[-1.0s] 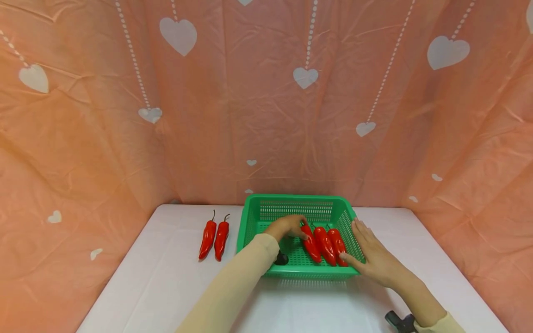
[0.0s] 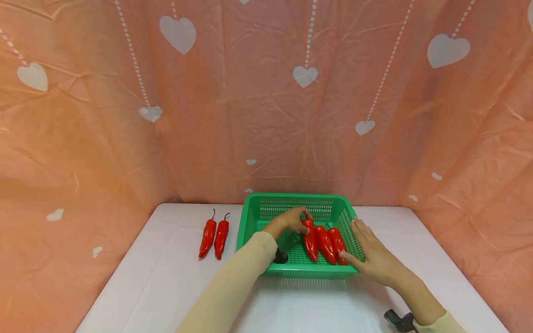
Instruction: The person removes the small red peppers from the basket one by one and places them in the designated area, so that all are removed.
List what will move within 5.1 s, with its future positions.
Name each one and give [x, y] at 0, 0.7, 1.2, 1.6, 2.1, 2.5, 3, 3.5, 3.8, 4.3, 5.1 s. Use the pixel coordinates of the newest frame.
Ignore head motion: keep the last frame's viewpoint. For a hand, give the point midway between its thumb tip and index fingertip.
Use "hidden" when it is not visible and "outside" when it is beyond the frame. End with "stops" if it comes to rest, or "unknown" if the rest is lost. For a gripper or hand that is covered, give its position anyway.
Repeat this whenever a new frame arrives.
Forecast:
red pepper: [310, 240] [307, 229] [295, 218] [284, 211] [269, 203] [255, 200] [230, 202] [210, 209] [202, 215] [192, 228] [191, 237]
left hand: [307, 227] [304, 215] [293, 204] [283, 196] [265, 189] [251, 187] [226, 189] [208, 196] [199, 201] [191, 214] [190, 225]

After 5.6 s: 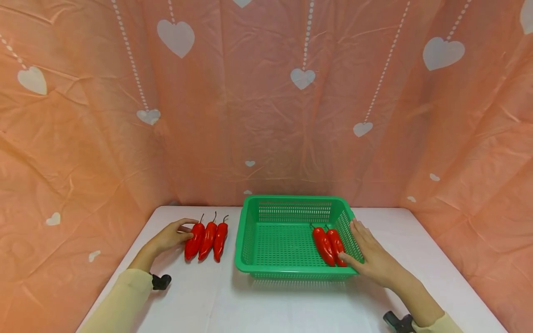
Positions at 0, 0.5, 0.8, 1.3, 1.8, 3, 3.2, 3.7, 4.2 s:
left hand: [192, 229] [192, 229] [190, 229] [192, 223] [206, 212] [252, 191] [258, 191] [274, 193] [283, 200]

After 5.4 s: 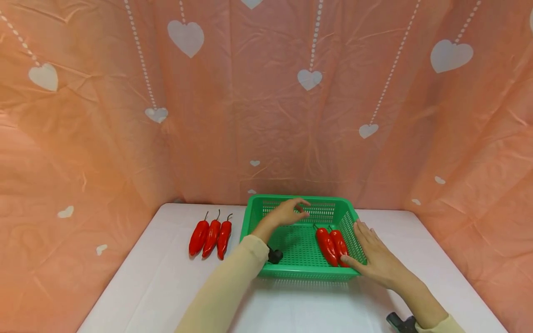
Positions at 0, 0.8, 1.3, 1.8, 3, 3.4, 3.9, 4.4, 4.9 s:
red pepper: [326, 246] [326, 246] [326, 246] [326, 246] [327, 248] [327, 247] [328, 244] [328, 237] [325, 227]
left hand: [307, 211] [316, 222] [318, 228] [321, 233] [323, 236] [323, 237] [325, 232] [327, 225] [323, 214]

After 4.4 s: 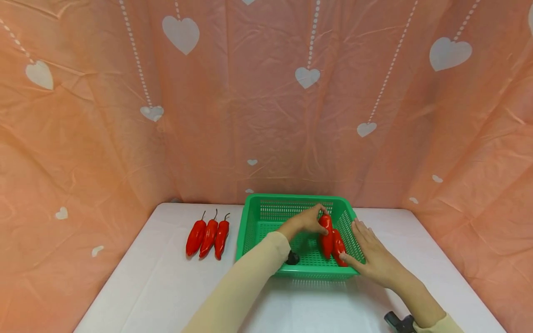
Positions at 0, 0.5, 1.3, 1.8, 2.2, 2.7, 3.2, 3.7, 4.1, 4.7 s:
red pepper: [326, 236] [323, 226] [298, 209] [278, 204] [260, 203] [238, 205] [218, 210] [199, 216] [186, 227] [180, 234]
left hand: [325, 224] [321, 213] [295, 196] [274, 191] [255, 190] [233, 192] [213, 197] [194, 204] [185, 213] [179, 221]

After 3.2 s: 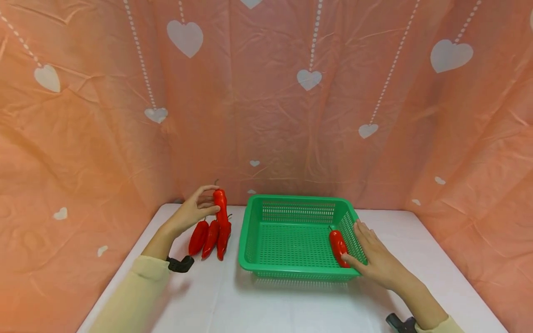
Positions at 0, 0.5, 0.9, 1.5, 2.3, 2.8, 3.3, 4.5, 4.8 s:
red pepper: [221, 211] [202, 217] [189, 227] [183, 234] stops
left hand: [215, 198] [197, 204] [188, 214] [182, 222] [185, 225] [185, 226] [184, 225] [221, 198] [237, 196]

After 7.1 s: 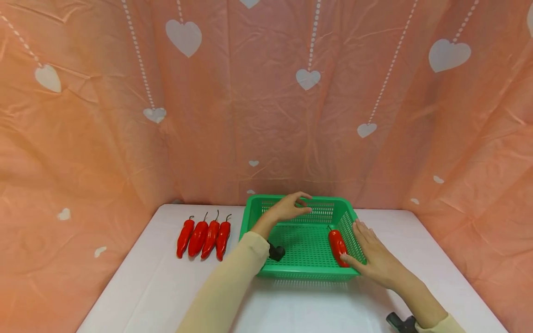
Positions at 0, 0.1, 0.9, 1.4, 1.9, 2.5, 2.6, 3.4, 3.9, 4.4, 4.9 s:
red pepper: [338, 247] [338, 247] [338, 247] [338, 247] [338, 247] [339, 248] [339, 249] [339, 249] [340, 249] [340, 244] [332, 236]
left hand: [309, 204] [311, 205] [325, 216] [329, 226] [330, 233] [334, 237] [334, 238] [335, 239] [336, 239] [337, 233] [332, 223]

